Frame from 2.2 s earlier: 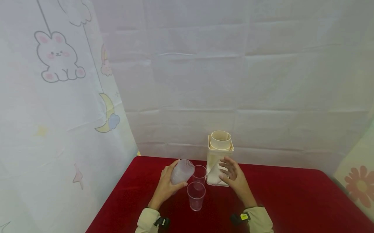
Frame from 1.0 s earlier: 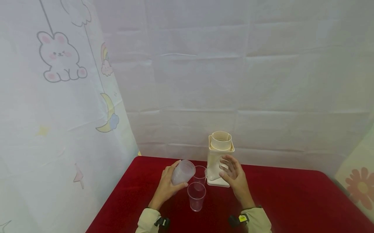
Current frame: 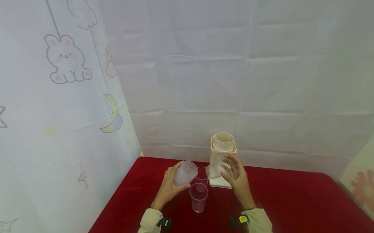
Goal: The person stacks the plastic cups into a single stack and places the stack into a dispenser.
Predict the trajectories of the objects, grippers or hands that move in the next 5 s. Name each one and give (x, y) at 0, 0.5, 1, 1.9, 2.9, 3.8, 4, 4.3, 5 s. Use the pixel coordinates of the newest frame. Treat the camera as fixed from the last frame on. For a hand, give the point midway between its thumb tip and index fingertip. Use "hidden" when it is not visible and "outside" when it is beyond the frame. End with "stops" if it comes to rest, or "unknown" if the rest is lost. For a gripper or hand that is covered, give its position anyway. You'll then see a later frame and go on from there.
clear plastic cup: (219, 168) (218, 166) (214, 163) (207, 162) (203, 163) (197, 165) (197, 166) (195, 167) (191, 171)
right hand: (229, 165) (229, 162) (224, 159) (217, 159) (208, 160) (202, 164) (201, 164) (200, 165) (196, 169)

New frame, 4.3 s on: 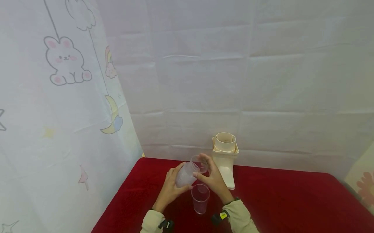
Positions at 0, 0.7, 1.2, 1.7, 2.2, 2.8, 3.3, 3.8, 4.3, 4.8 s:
clear plastic cup: (196, 167) (192, 171) (192, 172) (190, 173) (190, 172) hidden hidden hidden hidden hidden
right hand: (201, 165) (198, 169) (197, 169) (196, 170) (197, 170) (201, 169) (206, 165) (211, 164) (213, 166) (216, 169)

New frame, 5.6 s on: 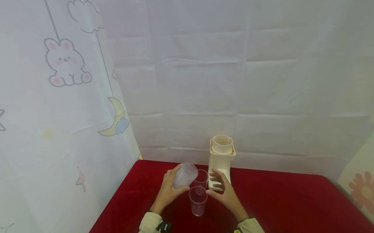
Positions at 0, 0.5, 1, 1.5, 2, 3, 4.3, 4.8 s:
clear plastic cup: (198, 201) (198, 201) (198, 201) (198, 201) (198, 201) (197, 200) (205, 192) (211, 186)
right hand: (214, 181) (213, 185) (209, 189) (206, 193) (202, 194) (200, 195) (209, 187) (215, 182)

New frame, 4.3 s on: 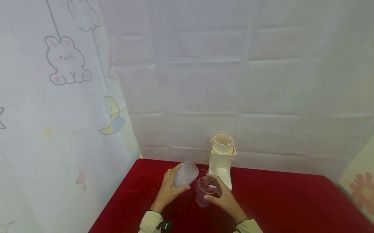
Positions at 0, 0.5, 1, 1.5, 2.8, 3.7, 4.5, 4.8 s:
clear plastic cup: (206, 191) (212, 186) (215, 182) (217, 182) (217, 177) (219, 173) (219, 167) (218, 164)
right hand: (209, 186) (216, 182) (221, 177) (222, 178) (225, 172) (227, 168) (227, 163) (226, 160)

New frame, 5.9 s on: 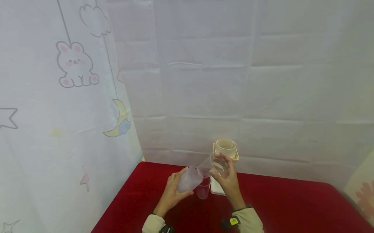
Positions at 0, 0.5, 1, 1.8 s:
clear plastic cup: (210, 166) (207, 166) (204, 168) (202, 169)
right hand: (220, 163) (214, 164) (212, 166) (210, 168)

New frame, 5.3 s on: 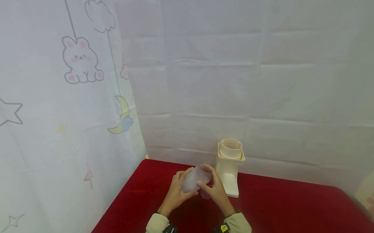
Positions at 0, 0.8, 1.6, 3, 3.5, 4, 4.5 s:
right hand: (205, 175) (203, 179) (213, 176) (219, 176) (218, 177) stops

